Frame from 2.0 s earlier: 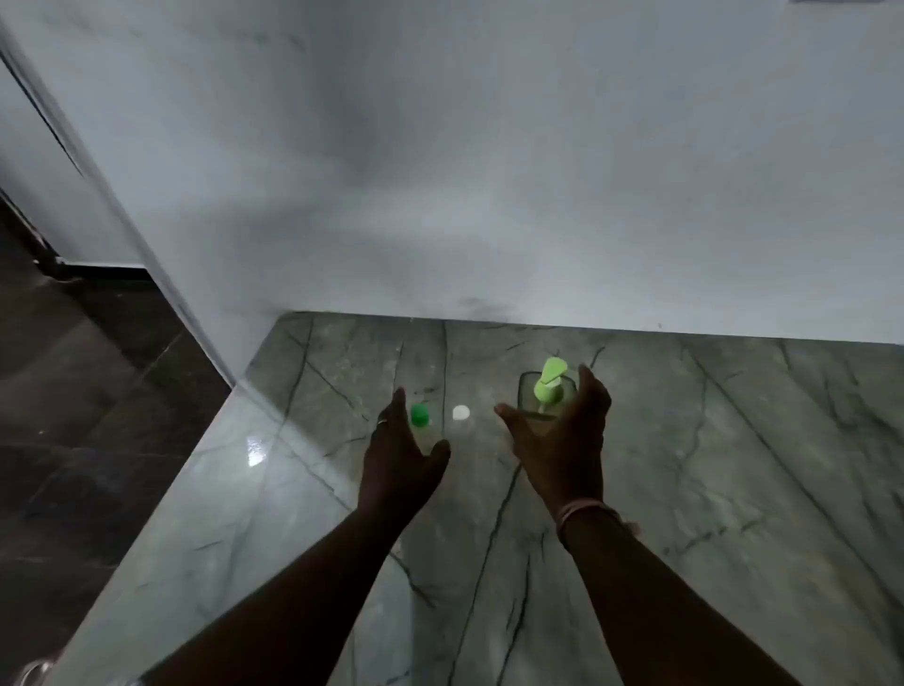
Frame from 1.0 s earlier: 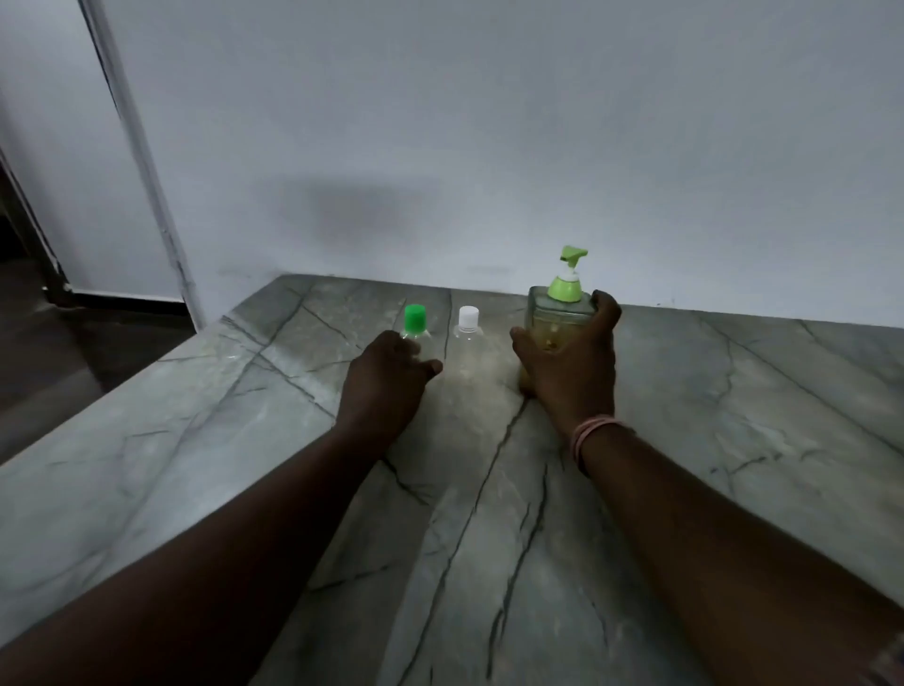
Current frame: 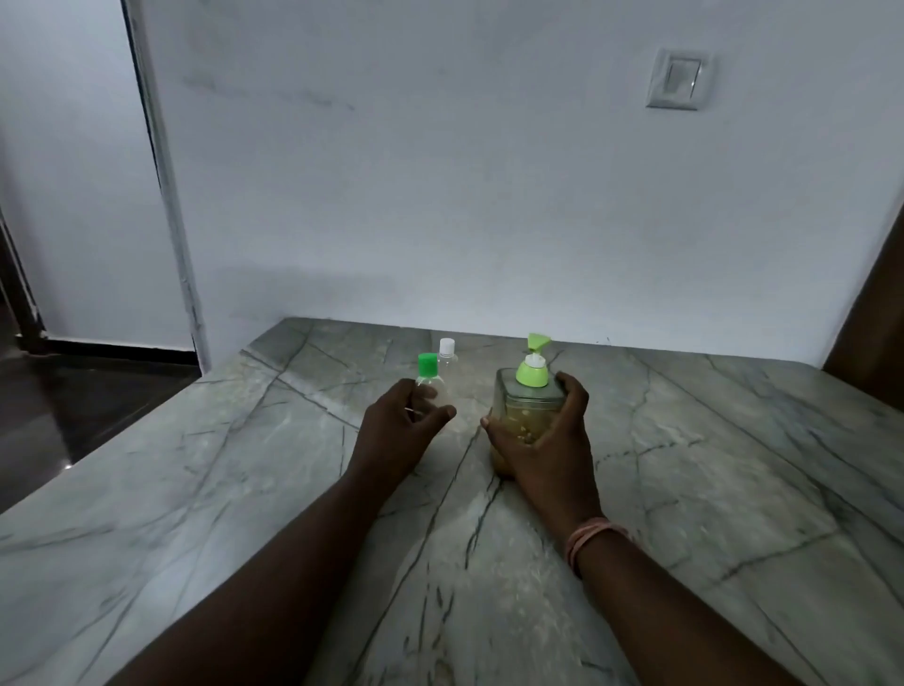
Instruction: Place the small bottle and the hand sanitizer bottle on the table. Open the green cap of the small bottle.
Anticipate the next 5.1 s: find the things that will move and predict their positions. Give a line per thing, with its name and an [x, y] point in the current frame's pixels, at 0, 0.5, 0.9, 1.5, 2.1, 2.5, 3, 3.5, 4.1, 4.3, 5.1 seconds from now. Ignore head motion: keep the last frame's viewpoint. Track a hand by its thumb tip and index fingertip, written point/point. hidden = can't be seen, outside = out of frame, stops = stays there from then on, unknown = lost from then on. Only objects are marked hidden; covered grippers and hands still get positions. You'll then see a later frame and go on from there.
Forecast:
small clear bottle (green-capped): [427, 400] [438, 412] [440, 412] [448, 417] [444, 413] [422, 410] [424, 414] [418, 415] [406, 404] stops
green bottle cap: [427, 365] [446, 379] [451, 380] [457, 384] [449, 381] [439, 371] [430, 390] [423, 393] [425, 370] [418, 383] [426, 375]
left hand: [454, 408]/[434, 396] [459, 424]/[447, 412] [460, 425]/[450, 411] [468, 427]/[455, 414] [463, 427]/[452, 415] [453, 421]/[449, 404] [456, 428]/[446, 420] [448, 429]/[436, 424] [442, 413]/[426, 392] [438, 416]/[425, 405] [441, 424]/[429, 403]
right hand: [483, 420]/[556, 367] [494, 397]/[564, 346] [488, 401]/[554, 354] [483, 427]/[525, 376] [478, 426]/[494, 390] [423, 358]/[446, 361] [440, 369]/[436, 374] [422, 364]/[429, 382] [412, 363]/[431, 379] [423, 373]/[422, 377] [411, 376]/[415, 354]

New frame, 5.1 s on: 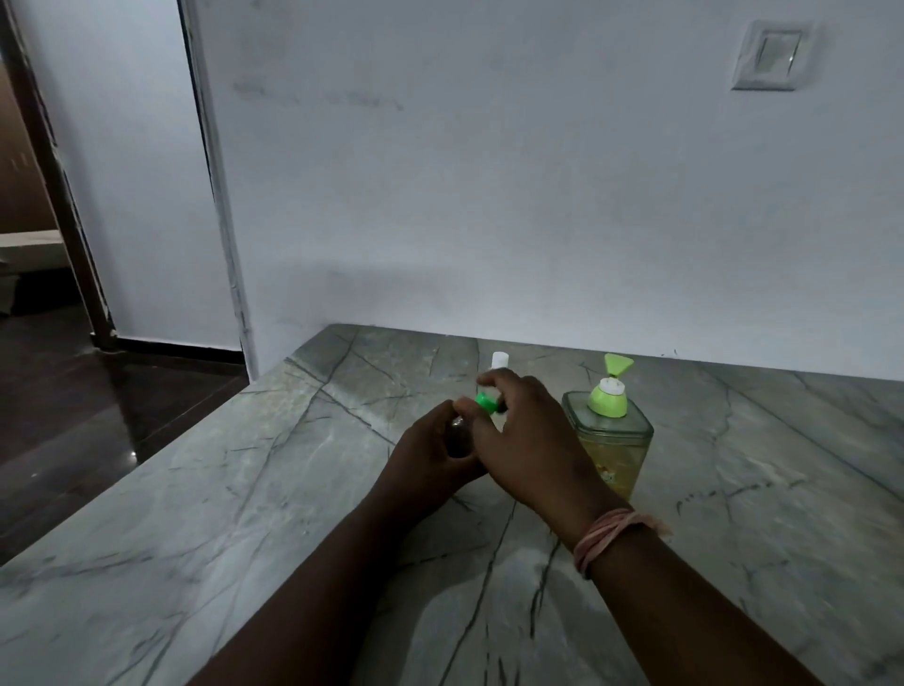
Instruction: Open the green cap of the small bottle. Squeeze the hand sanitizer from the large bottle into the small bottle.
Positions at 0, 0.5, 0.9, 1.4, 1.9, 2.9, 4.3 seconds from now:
small clear bottle (green-capped): [460, 434] [424, 408] [429, 414] [455, 411] [489, 426] [501, 410] [508, 395]
green bottle cap: [486, 402] [481, 422] [478, 444] [475, 448] hidden hidden hidden
large sanitizer bottle with green pump: [610, 448] [610, 448] [610, 448] [610, 448] [576, 449] [561, 454] [557, 453]
left hand: [500, 455]/[485, 428] [450, 412]/[439, 403] [440, 413]/[442, 403] [471, 427]/[473, 405] [504, 438]/[504, 414] [523, 425]/[514, 395] [513, 415]/[511, 387]
right hand: [468, 401]/[472, 375] [474, 423]/[474, 402] [462, 451]/[484, 425] [628, 302]/[624, 321] [629, 340]/[575, 365] [580, 336]/[550, 376] [562, 343]/[551, 360]

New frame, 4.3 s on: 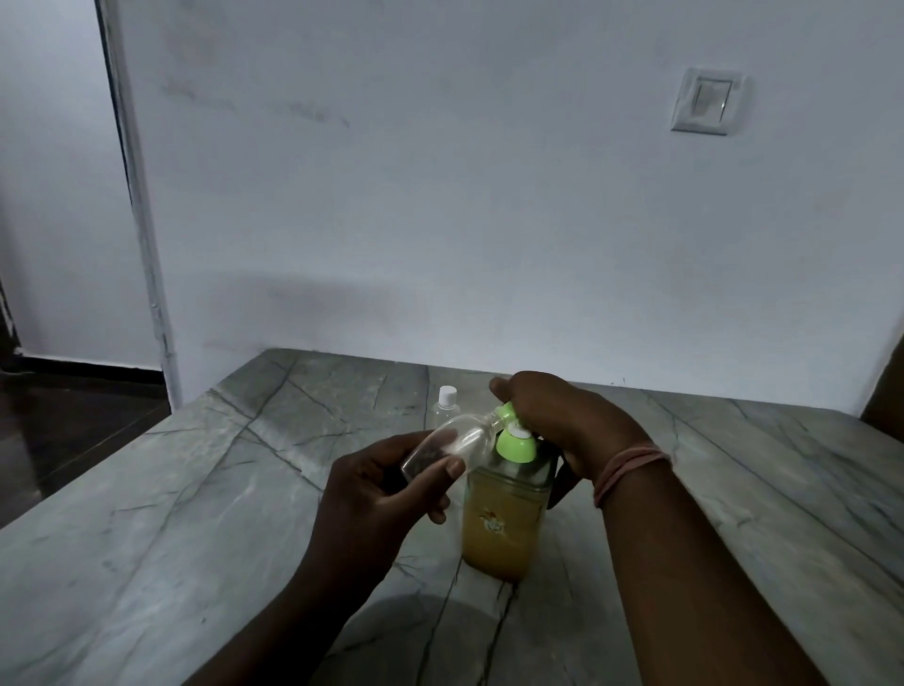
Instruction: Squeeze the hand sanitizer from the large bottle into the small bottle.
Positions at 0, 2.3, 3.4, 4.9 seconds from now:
left hand: [454, 471]/[453, 436] [411, 435]/[459, 423] [441, 458]/[459, 428] [426, 477]/[466, 442]
right hand: [511, 384]/[500, 400] [516, 391]/[513, 406] [474, 378]/[505, 411] [471, 374]/[511, 418]

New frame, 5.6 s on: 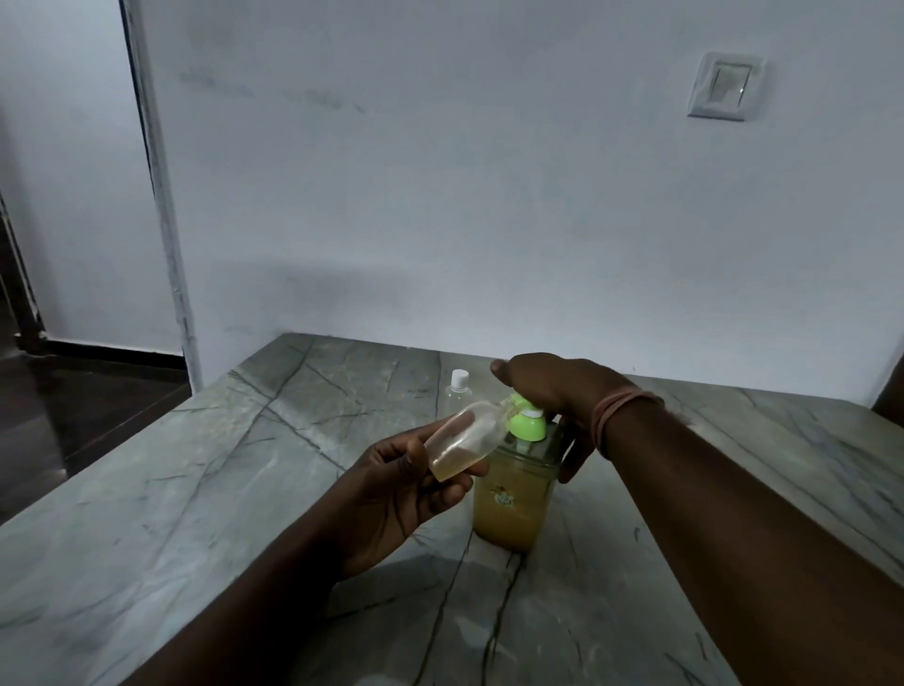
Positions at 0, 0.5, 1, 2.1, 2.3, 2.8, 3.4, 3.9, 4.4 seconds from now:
right hand: [507, 355]/[513, 369] [508, 352]/[516, 368] [511, 356]/[519, 381] [507, 357]/[512, 379] [504, 358]/[508, 371] [512, 370]/[512, 393] [512, 367]/[518, 389] [523, 371]/[517, 391] [521, 368]/[517, 391]

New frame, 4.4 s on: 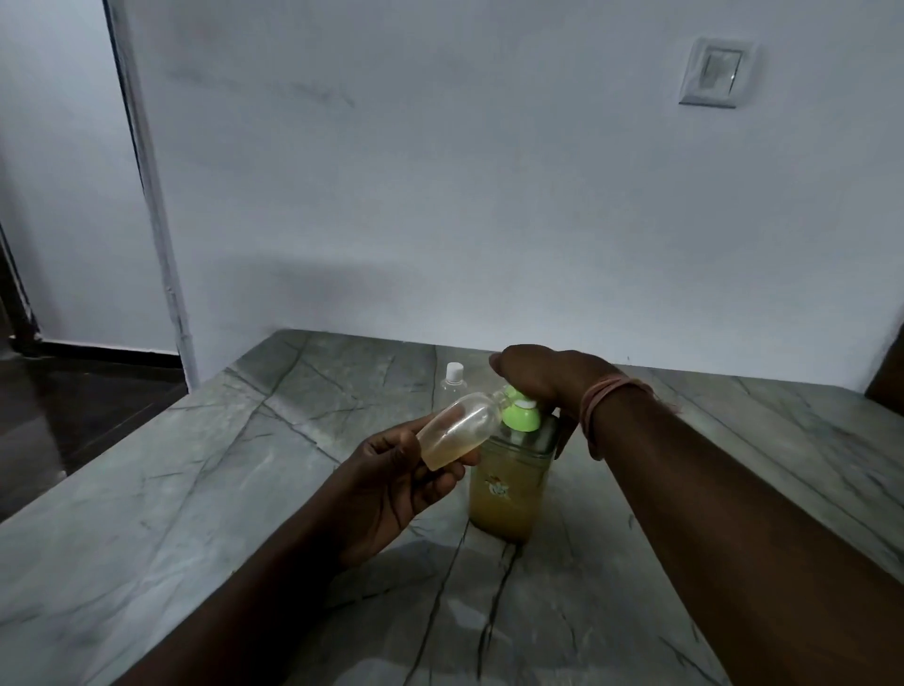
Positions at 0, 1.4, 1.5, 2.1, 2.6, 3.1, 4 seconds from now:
right hand: [513, 361]/[510, 383] [502, 344]/[508, 360] [515, 360]/[510, 376] [512, 361]/[509, 377] [513, 361]/[512, 377] [511, 358]/[512, 372] [501, 336]/[516, 357]

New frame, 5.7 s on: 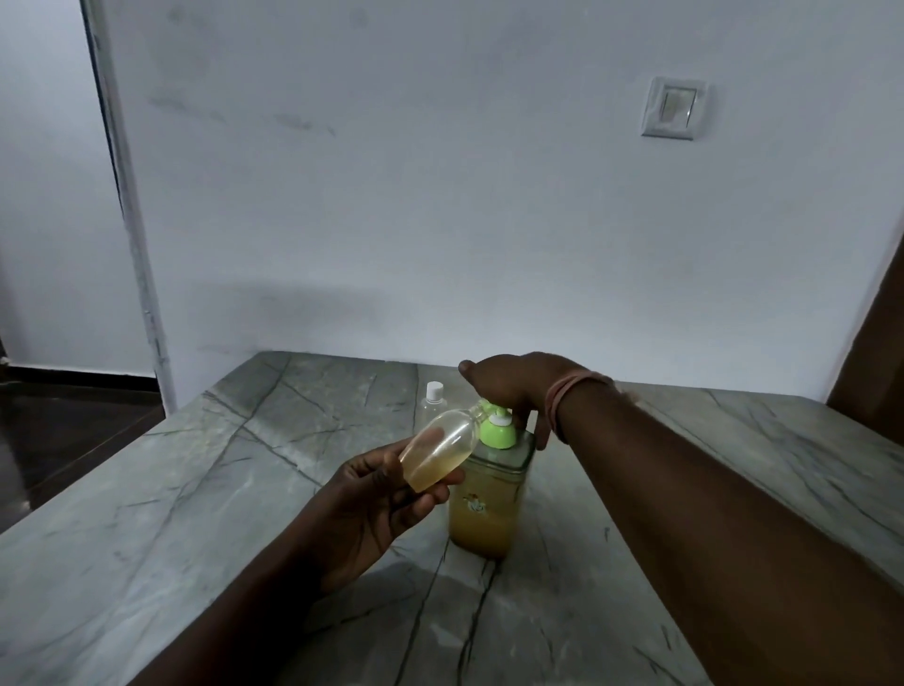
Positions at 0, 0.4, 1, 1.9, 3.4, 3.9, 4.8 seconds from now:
left hand: [410, 467]/[447, 441] [411, 462]/[448, 439] [420, 468]/[446, 437] [429, 462]/[449, 442] [429, 454]/[447, 444] stops
right hand: [473, 363]/[483, 377] [463, 355]/[484, 377] [465, 350]/[490, 376] [475, 362]/[486, 375] [488, 379]/[489, 398] [495, 379]/[494, 394] [461, 348]/[492, 369]

